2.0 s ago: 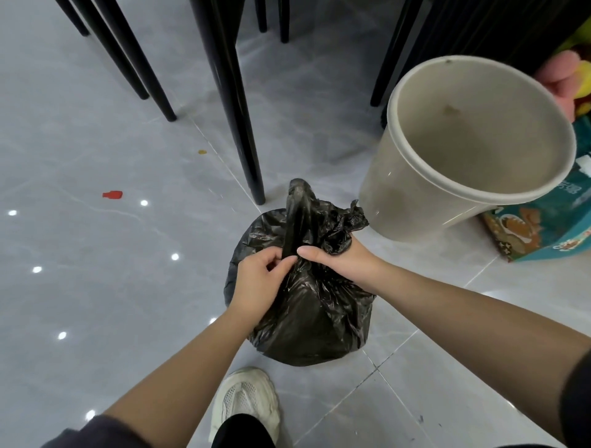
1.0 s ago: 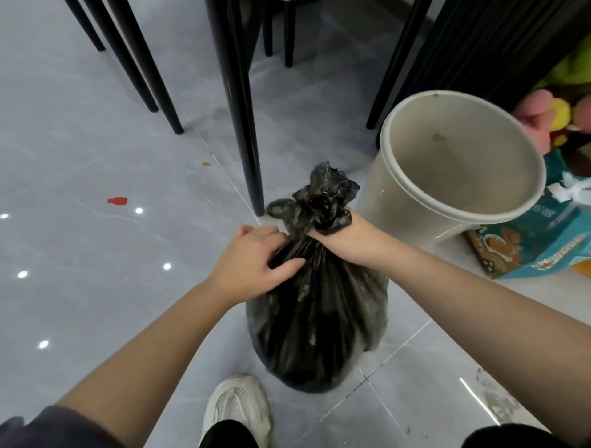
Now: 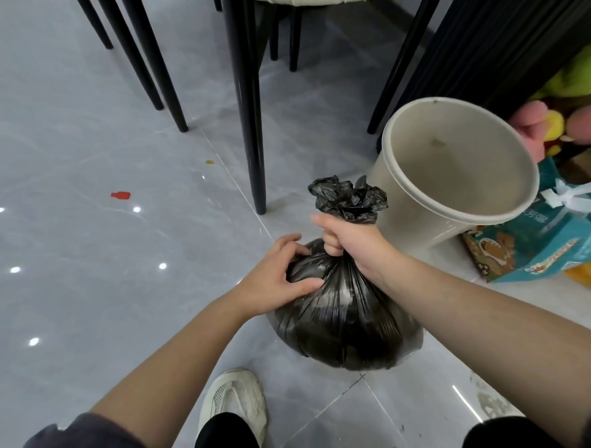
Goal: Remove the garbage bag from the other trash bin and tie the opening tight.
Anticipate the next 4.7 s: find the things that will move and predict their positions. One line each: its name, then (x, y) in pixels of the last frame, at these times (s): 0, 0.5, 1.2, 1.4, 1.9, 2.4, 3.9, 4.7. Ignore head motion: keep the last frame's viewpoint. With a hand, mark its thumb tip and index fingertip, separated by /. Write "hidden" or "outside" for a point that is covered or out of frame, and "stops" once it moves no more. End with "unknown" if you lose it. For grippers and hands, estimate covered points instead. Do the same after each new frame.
black garbage bag: (344, 303) (340, 294) (338, 296) (340, 298) (312, 298) (341, 274) (331, 286) (339, 280)
left hand: (326, 284)/(313, 255) (340, 313)/(313, 250) (308, 255)/(309, 226) (302, 246)/(290, 266) (299, 244)/(312, 229) (294, 257)/(300, 261) (281, 272)/(291, 275) (313, 237)/(300, 217)
right hand: (313, 218)/(338, 224) (321, 234)/(343, 242) (311, 217)/(336, 231) (315, 198)/(339, 216) (309, 196)/(337, 224) (322, 194)/(348, 221) (319, 199)/(344, 224) (342, 241)/(334, 228)

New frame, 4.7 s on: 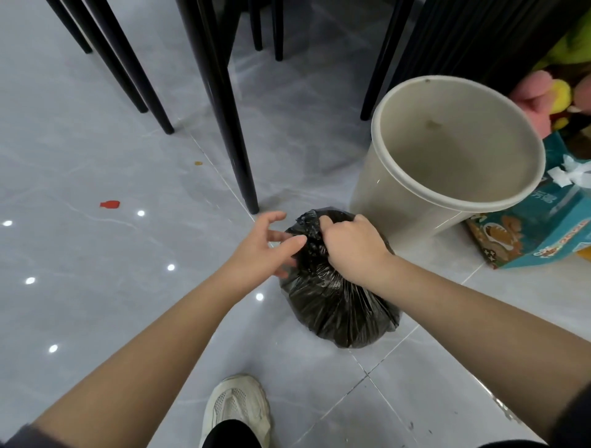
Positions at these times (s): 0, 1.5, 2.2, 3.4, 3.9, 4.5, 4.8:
black garbage bag: (334, 280) (323, 279) (323, 280) (331, 287) (310, 305) (313, 280) (313, 305)
left hand: (302, 238)/(288, 216) (284, 259)/(284, 253) (290, 255)/(283, 270) (281, 229)/(284, 234) (273, 230)/(279, 249) (275, 240)/(272, 253) (280, 244)/(267, 263)
right hand: (335, 238)/(325, 225) (300, 266)/(304, 270) (296, 270)/(304, 273) (305, 248)/(301, 254) (305, 246)/(297, 245) (298, 248)/(300, 253) (306, 235)/(306, 247)

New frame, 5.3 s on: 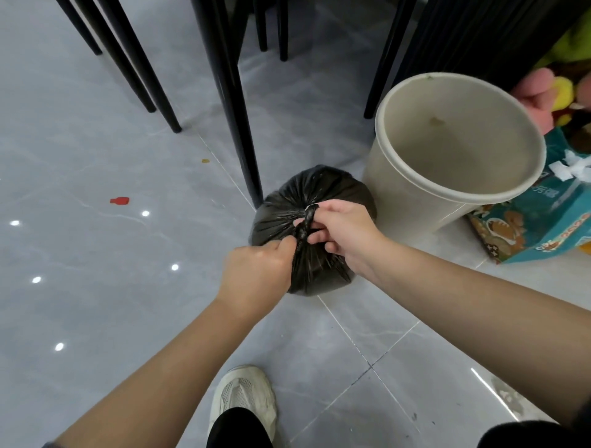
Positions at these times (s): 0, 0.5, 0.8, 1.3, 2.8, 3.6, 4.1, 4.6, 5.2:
black garbage bag: (310, 229) (308, 259) (304, 278) (297, 293) (303, 264) (303, 259) (301, 257) (300, 254) (304, 259)
left hand: (264, 259)/(276, 264) (267, 249)/(277, 252) (300, 220)/(307, 216) (318, 231)/(334, 238) (294, 236)/(298, 232) (306, 241)/(308, 239) (301, 238)/(303, 241) (299, 234)/(304, 235) (307, 230)/(309, 240)
right hand: (314, 214)/(305, 210) (317, 246)/(304, 258) (333, 260)/(327, 272) (329, 265)/(337, 277) (312, 241)/(300, 229) (314, 235)/(308, 232) (310, 235)/(308, 231) (309, 233)/(308, 232) (320, 233)/(317, 232)

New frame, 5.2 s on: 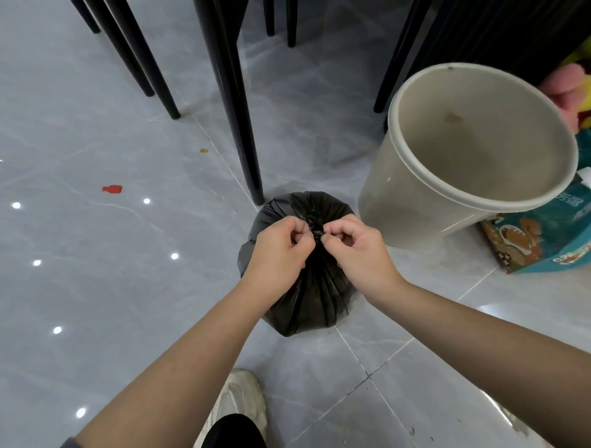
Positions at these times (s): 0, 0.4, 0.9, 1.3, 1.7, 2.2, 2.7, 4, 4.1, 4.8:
black garbage bag: (303, 262) (293, 269) (294, 268) (295, 271) (293, 273) (295, 271) (294, 270) (313, 268) (312, 266) hidden
left hand: (308, 231)/(310, 242) (297, 231)/(293, 229) (302, 236)/(303, 232) (300, 241)/(301, 244) (301, 243)/(306, 248) (303, 236)/(306, 249) (302, 238)/(306, 241) (315, 246)/(314, 248) (314, 243)/(312, 246) unknown
right hand: (322, 235)/(319, 234) (313, 234)/(309, 233) (309, 233)/(304, 235) (311, 243)/(309, 242) (312, 245)/(304, 238) (317, 243)/(308, 248) (315, 239)/(314, 239) (323, 233)/(323, 239) (317, 231)/(317, 235) unknown

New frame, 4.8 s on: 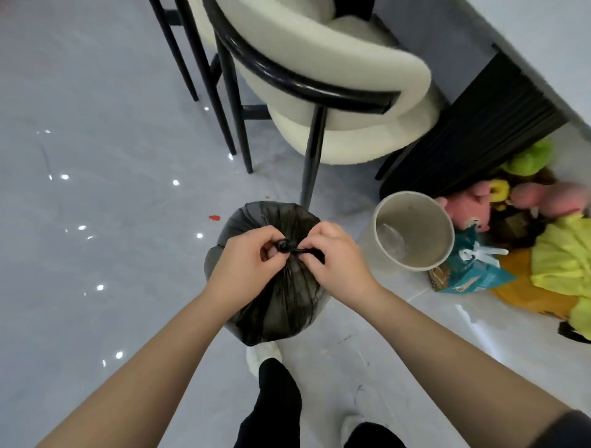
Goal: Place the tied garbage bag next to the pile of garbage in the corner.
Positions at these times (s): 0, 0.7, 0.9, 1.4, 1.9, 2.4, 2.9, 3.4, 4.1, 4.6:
black garbage bag: (270, 272) outside outside outside outside outside outside outside outside outside
left hand: (284, 253)/(288, 254) outside outside outside outside outside outside outside outside outside
right hand: (302, 254)/(298, 249) outside outside outside outside outside outside outside outside outside

